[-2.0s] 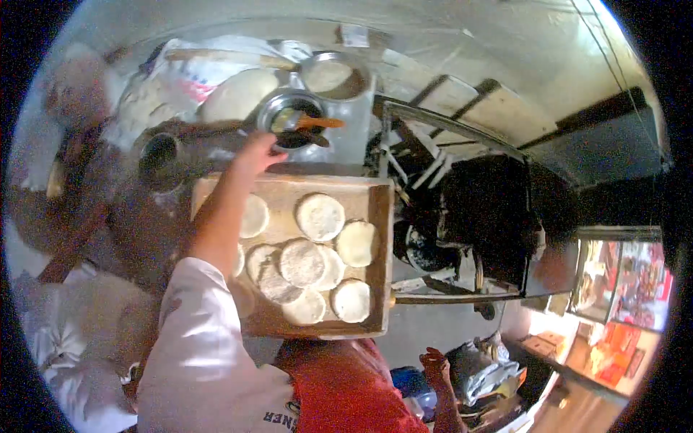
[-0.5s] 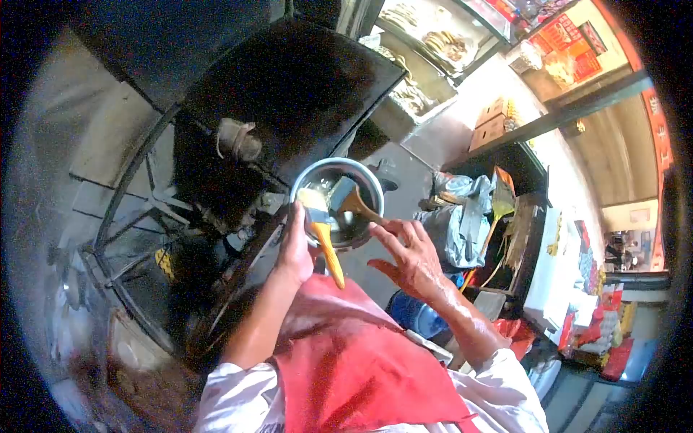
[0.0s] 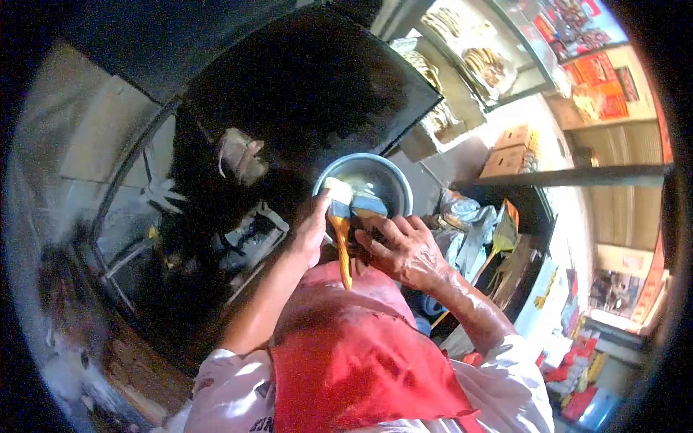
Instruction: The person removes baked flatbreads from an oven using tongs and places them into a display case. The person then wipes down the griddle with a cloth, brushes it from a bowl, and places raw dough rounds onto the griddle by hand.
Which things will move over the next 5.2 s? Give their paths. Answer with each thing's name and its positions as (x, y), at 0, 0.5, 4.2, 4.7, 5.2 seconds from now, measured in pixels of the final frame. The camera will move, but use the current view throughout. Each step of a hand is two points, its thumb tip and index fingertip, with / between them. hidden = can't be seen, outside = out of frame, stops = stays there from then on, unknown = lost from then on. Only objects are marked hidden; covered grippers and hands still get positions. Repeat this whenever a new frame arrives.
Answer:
steel bowl: (363, 198) (360, 160) (224, 174) (218, 192) (236, 188)
orange-handled brush: (340, 227) (358, 183) (225, 200) (218, 218) (237, 217)
dark brown-handled brush: (370, 220) (392, 125) (310, 88) (342, 28) (382, 71)
left hand: (324, 191)/(338, 196) (350, 164)/(342, 160) (222, 194)/(220, 193) (220, 213)/(213, 214) (235, 215)/(236, 213)
right hand: (379, 254)/(366, 231) (408, 113)/(402, 116) (314, 99)/(306, 96) (334, 26)/(333, 28) (376, 80)/(374, 79)

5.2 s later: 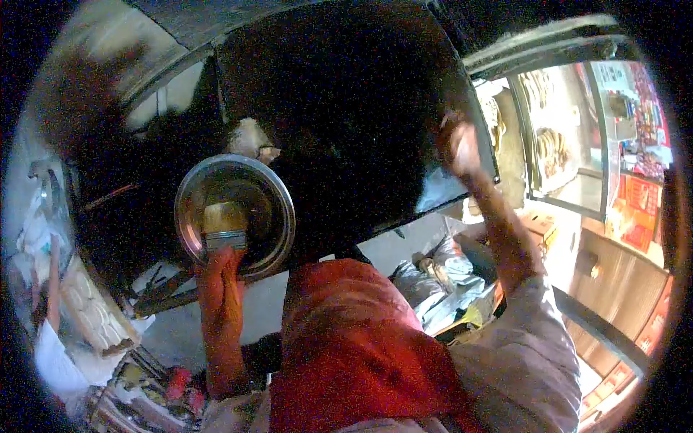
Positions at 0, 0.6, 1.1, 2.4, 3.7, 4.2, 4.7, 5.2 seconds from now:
steel bowl: (235, 218) (258, 254) (260, 272) (212, 255) (118, 375) (72, 282) (72, 289) (72, 289)
orange-handled brush: (226, 252) (247, 287) (252, 303) (203, 282) (131, 375) (82, 288) (77, 296) (77, 296)
dark brown-handled brush: (452, 130) (471, 147) (424, 86) (383, 222) (125, 373) (74, 275) (70, 280) (70, 280)
wooden tray: (95, 306) (95, 306) (95, 306) (95, 306) (95, 306) (95, 306) (108, 351) (116, 347)
left hand: (224, 254)/(228, 242) (243, 284)/(241, 270) (249, 296)/(242, 277) (203, 281)/(211, 278) (115, 369)/(118, 356) (77, 289)/(80, 284) (98, 345)/(92, 342) (119, 358)/(113, 356)
right hand: (440, 137)/(439, 132) (464, 156)/(467, 145) (441, 114)/(440, 109) (379, 244)/(375, 236) (209, 387)/(208, 367) (171, 362)/(166, 351) (147, 347)/(148, 336) (137, 350)/(133, 341)

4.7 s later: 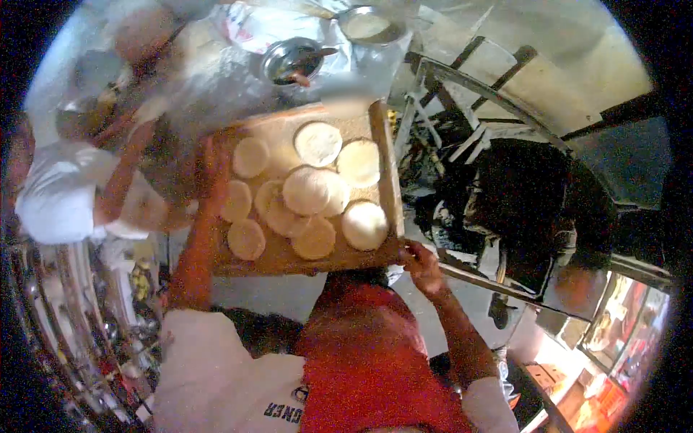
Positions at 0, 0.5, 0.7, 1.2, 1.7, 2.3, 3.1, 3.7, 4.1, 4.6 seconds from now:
wooden tray: (303, 189) (298, 195) (297, 190) (282, 181) stops
raw dough round: (250, 157) (250, 157) (250, 157) (254, 166) (238, 167) (228, 172) (493, 278) (583, 269) (574, 262) (570, 261)
raw dough round: (307, 191) (307, 191) (307, 191) (313, 190) (273, 161) (276, 163) (511, 277) (578, 288) (575, 288) (571, 285)
left hand: (224, 153)/(211, 139) (227, 201)/(215, 189) (237, 162)/(230, 146) (246, 163)/(248, 150) (225, 191)/(227, 178) (222, 176)/(223, 160) (499, 245)/(508, 263) (575, 273)/(578, 258) (562, 288)/(575, 271) (554, 274)/(545, 254)
right hand: (401, 254)/(400, 241) (391, 245)/(396, 230) (339, 215)/(346, 204) (319, 201)/(334, 195) (276, 189)/(275, 170) (279, 172)/(279, 163) (513, 290)/(521, 277) (574, 306)/(576, 306) (563, 297)/(574, 290) (574, 284)/(578, 267)

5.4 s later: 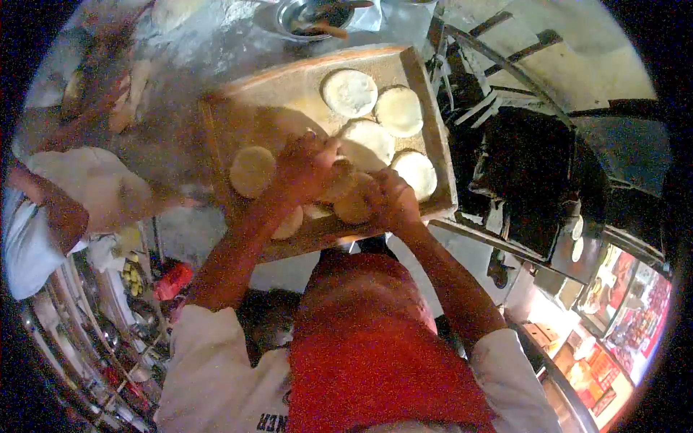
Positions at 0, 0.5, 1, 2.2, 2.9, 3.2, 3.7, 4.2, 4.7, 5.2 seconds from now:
raw dough round: (330, 179) (274, 153) (247, 112) (566, 236) (584, 195) stops
raw dough round: (356, 198) (328, 198) (292, 115) (570, 256) (598, 251) (596, 249) (586, 249) stops
raw dough round: (309, 166) (309, 166) (309, 166) (309, 166) (309, 166) (309, 166) (309, 166) (309, 166) (305, 177) (283, 137)
raw dough round: (366, 146) (366, 146) (366, 146) (366, 146) (366, 146) (366, 146) (366, 146) (366, 146) (353, 155) (343, 177)
left hand: (342, 163)/(329, 149) (262, 145)/(264, 139) (235, 106)/(235, 102) (580, 227)/(575, 231) (577, 221)/(584, 202) (577, 242)/(587, 231) (577, 260)/(588, 246) (332, 206)/(326, 197) (311, 166)/(308, 149) (277, 143)/(274, 124)
right hand: (362, 191)/(368, 173) (332, 205)/(339, 197) (310, 116)/(302, 109) (582, 264)/(578, 258) (574, 263)/(582, 256) (587, 252)/(596, 251) (573, 250)/(584, 244) (427, 241)/(436, 211) (369, 155)/(380, 147) (361, 177)/(366, 175)

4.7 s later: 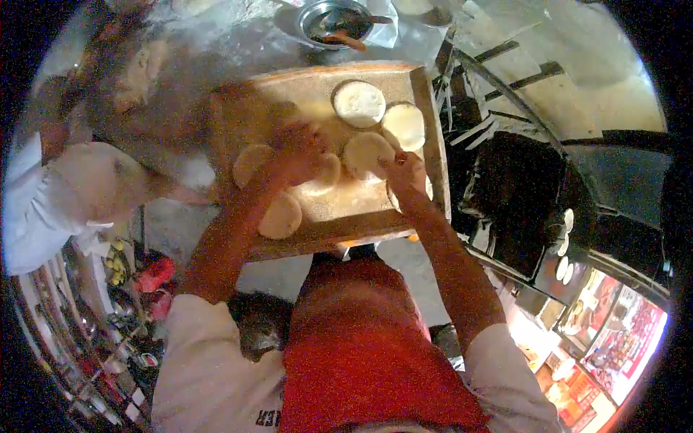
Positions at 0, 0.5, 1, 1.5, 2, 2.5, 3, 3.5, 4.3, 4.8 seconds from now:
raw dough round: (317, 171) (305, 127) (320, 147) (359, 151) (525, 222) (577, 220) (580, 210) (580, 210) (558, 199) (575, 210)
raw dough round: (368, 156) (363, 173) (360, 179) (486, 155) (546, 244) (569, 271) (594, 239) (593, 220) (582, 212) (582, 212)
left hand: (325, 161)/(324, 145) (300, 132)/(298, 114) (316, 138)/(313, 121) (306, 120)/(363, 125) (543, 189)/(547, 218) (593, 215)/(591, 221) (566, 227)/(561, 217) (499, 249)/(491, 239) (484, 257)/(475, 245) (323, 192)/(319, 180)
right hand: (381, 159)/(391, 153) (376, 177)/(381, 176) (375, 178)/(378, 174) (533, 169)/(487, 128) (526, 262)/(537, 244) (571, 275)/(567, 272) (597, 245)/(595, 239) (580, 220)/(589, 216) (569, 213)/(572, 206) (505, 225)/(515, 207)

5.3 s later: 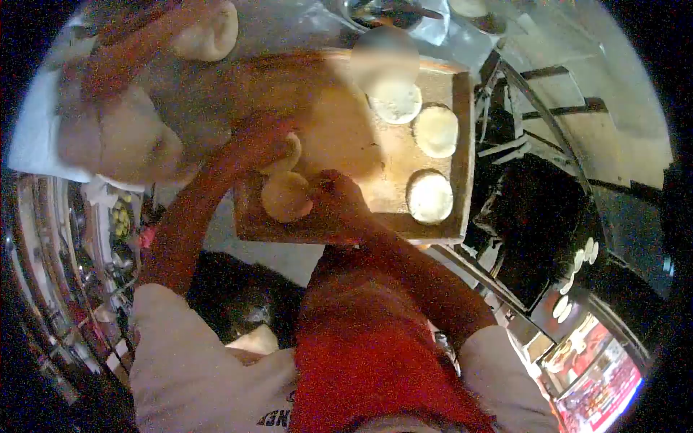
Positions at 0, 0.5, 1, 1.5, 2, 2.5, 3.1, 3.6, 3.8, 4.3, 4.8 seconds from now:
raw dough round: (279, 153) (308, 145) (312, 168) (339, 168) (502, 221) (553, 285) (594, 271) stops
raw dough round: (287, 196) (316, 201) (382, 168) (452, 163) (490, 225) (552, 308) (559, 316) (587, 291) stops
left hand: (283, 146)/(296, 128) (286, 133)/(285, 113) (305, 158)/(299, 138) (314, 155)/(329, 145) (526, 179)/(539, 212) (577, 286)/(571, 287) (597, 281)/(594, 272) (575, 283)/(571, 274) (572, 287)/(568, 278) (470, 167)/(458, 159) (387, 75)/(379, 73)
right hand: (308, 198)/(312, 185) (334, 197)/(343, 193) (400, 162)/(403, 155) (498, 172)/(461, 142) (494, 272)/(521, 239) (567, 320)/(566, 313) (573, 326)/(571, 320) (571, 317)/(574, 316) (568, 312)/(573, 311) (525, 273)/(538, 258) (431, 128)/(443, 104)

